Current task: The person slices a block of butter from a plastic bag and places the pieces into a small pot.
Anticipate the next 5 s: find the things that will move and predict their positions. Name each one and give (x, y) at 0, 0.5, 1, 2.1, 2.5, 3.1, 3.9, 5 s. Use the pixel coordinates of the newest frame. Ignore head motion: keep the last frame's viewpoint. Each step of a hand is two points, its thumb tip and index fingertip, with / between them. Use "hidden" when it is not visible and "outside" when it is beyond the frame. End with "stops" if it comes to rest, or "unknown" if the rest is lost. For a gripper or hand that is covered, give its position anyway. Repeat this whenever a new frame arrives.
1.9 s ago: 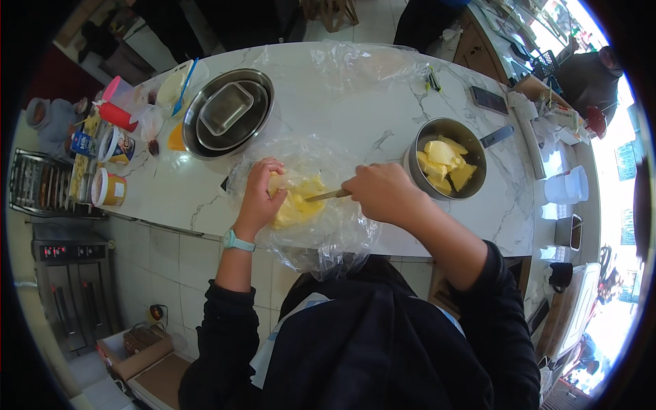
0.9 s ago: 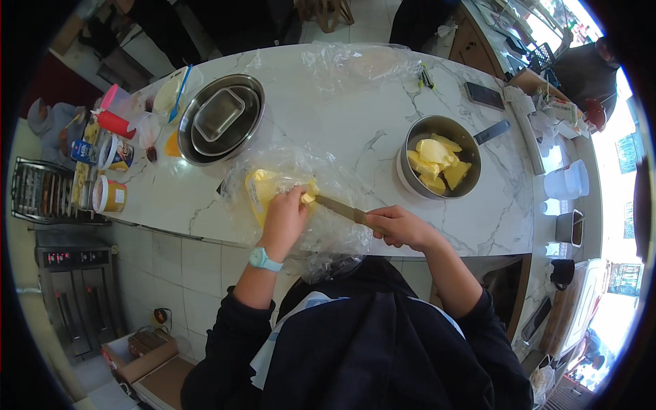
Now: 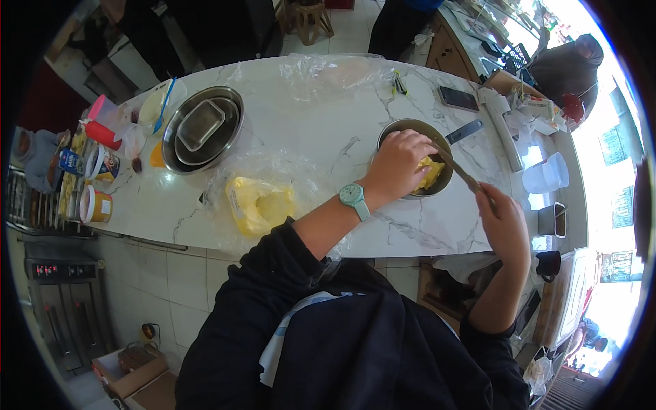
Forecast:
kitchen knife with wooden handle: (461, 173) (423, 207) (410, 196) (495, 180) (487, 158) (474, 151) (482, 179) hidden
thin butter slice: (426, 164) (404, 155) (404, 155) hidden hidden hidden hidden hidden
left hand: (426, 164)/(435, 144) (234, 212)/(226, 206) (298, 213)/(292, 203) (271, 191)/(289, 181) (295, 207)/(315, 203) (239, 226)/(257, 219) (320, 199)/(323, 199) (390, 167)/(386, 147)
right hand: (481, 194)/(480, 186) (452, 232)/(449, 220) (437, 220)/(435, 207) (503, 212)/(507, 199) (501, 191)/(503, 175) (488, 180)/(489, 168) (493, 202)/(496, 193) unknown

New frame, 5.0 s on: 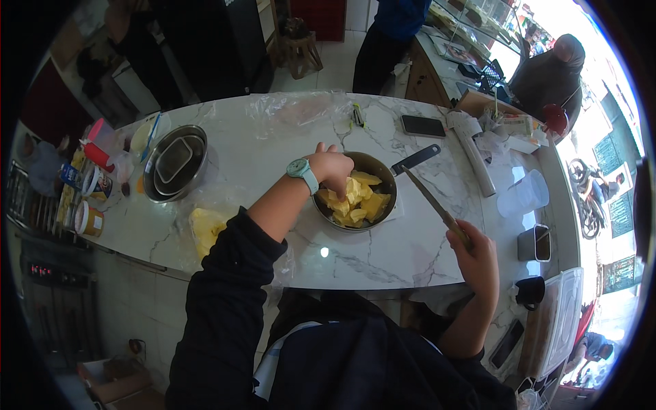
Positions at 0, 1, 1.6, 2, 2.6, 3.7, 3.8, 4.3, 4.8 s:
kitchen knife with wooden handle: hidden (436, 207) (442, 203) (417, 196) (274, 248) (249, 249) (253, 251) (261, 259) (261, 248)
large butter chunk: (354, 190) hidden (356, 173) (260, 219) (244, 238) (220, 234) stops
left hand: (339, 200)/(338, 181) (372, 183)/(369, 174) (356, 157)/(354, 156) (273, 205)/(274, 199) (268, 248)/(249, 237) (239, 248)/(229, 240) (242, 250)/(235, 242) (243, 251)/(238, 242) (243, 254)/(233, 240)

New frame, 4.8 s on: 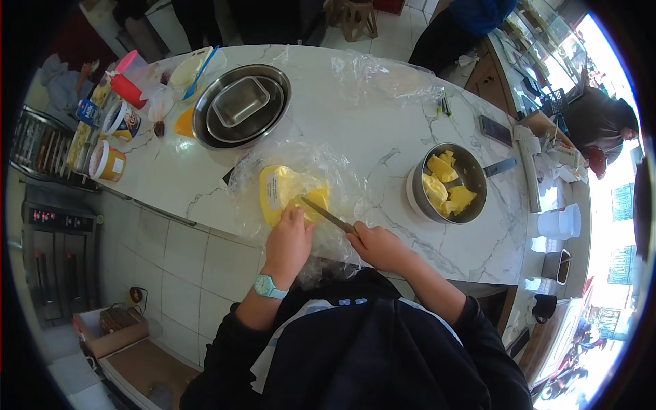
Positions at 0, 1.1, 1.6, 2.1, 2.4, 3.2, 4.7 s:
kitchen knife with wooden handle: (332, 218) (393, 236) (448, 224) (530, 223) (548, 218) (541, 218) (322, 223)
butter wedge: hidden (312, 206) (357, 186) (456, 185) (456, 185) (456, 185) hidden
left hand: (311, 223)/(301, 205) (315, 213)/(312, 199) (355, 189)/(353, 172) (414, 180)/(410, 152) (307, 199)/(300, 188) (290, 219)/(303, 198) (307, 208)/(306, 199)
right hand: (348, 238)/(358, 237) (406, 260)/(412, 259) (452, 260)/(455, 262) (522, 248)/(517, 257) (540, 243)/(532, 252) (536, 240)/(530, 248) (329, 250)/(336, 250)

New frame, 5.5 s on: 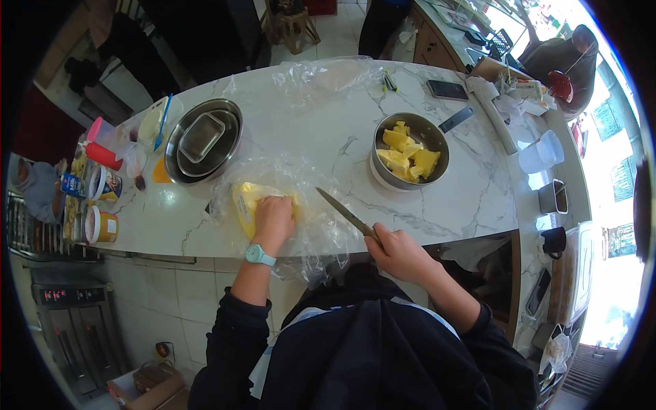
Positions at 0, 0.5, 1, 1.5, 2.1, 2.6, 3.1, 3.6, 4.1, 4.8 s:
kitchen knife with wooden handle: (351, 217) (474, 172) (519, 166) (512, 202) (521, 216) (466, 201) (301, 214) (295, 223) (300, 227) (404, 195)
left hand: (291, 213)/(287, 202) (394, 164)/(394, 142) (329, 167)/(320, 151) (243, 190)/(240, 182) (241, 251)/(237, 243) (278, 244)/(267, 235) (281, 214)/(276, 201) (278, 217)/(276, 206) (284, 223)/(274, 207) (288, 218)/(284, 211)
right hand: (369, 239)/(380, 239) (473, 200)/(475, 208) (511, 193)/(505, 203) (503, 226)/(499, 232) (513, 239)/(512, 244) (466, 234)/(470, 232) (315, 233)/(327, 231) (308, 247)/(317, 243) (313, 242)/(324, 240) (409, 222)/(419, 231)

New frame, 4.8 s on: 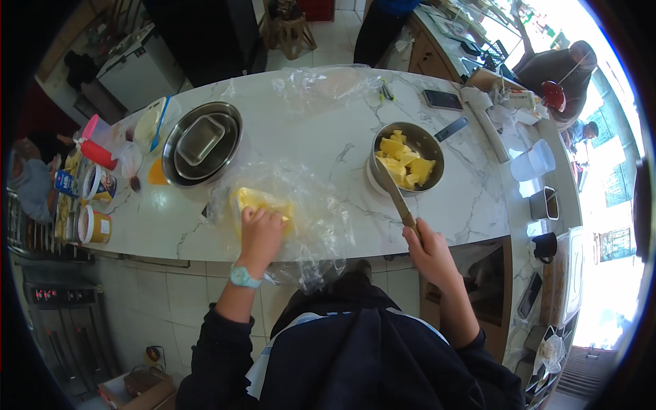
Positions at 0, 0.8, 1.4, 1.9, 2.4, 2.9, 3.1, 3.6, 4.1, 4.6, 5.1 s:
kitchen knife with wooden handle: (399, 202) (502, 171) (496, 166) (471, 190) (459, 207) stops
left hand: (282, 225)/(279, 218) (299, 185)/(291, 173) (246, 211)/(236, 204) (249, 204)/(244, 201) (300, 138)/(291, 128) (332, 130)/(324, 120) (318, 132)/(309, 125) (304, 142)/(296, 137) (252, 187)/(243, 180) (244, 235)/(226, 229) (250, 243)/(231, 231)
right hand: (403, 229)/(413, 237) (496, 194)/(489, 205) (490, 193)/(486, 199) (469, 204)/(474, 203) (508, 254)/(525, 257) (512, 295)/(530, 305) (513, 291)/(527, 301) (526, 294)/(536, 310) (518, 296)/(524, 308) (328, 219)/(321, 206) (279, 195)/(289, 186)

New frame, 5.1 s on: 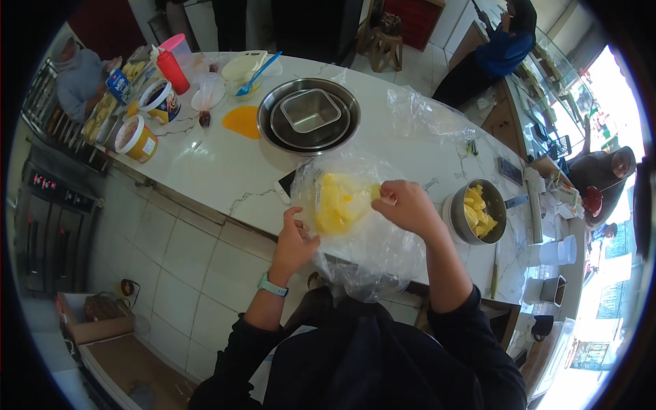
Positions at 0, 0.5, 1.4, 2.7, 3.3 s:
butter block in clear plastic bag: (341, 203) (347, 209) (379, 192) (368, 193) (373, 214)
left hand: (318, 230)/(300, 210) (301, 224)/(308, 203) (351, 111)/(344, 95) (367, 209)/(350, 155) (372, 226)/(362, 193)
right hand: (379, 199)/(386, 195) (375, 188)/(378, 181) (393, 193)/(405, 163) (357, 203)/(360, 166) (387, 174)/(364, 157)

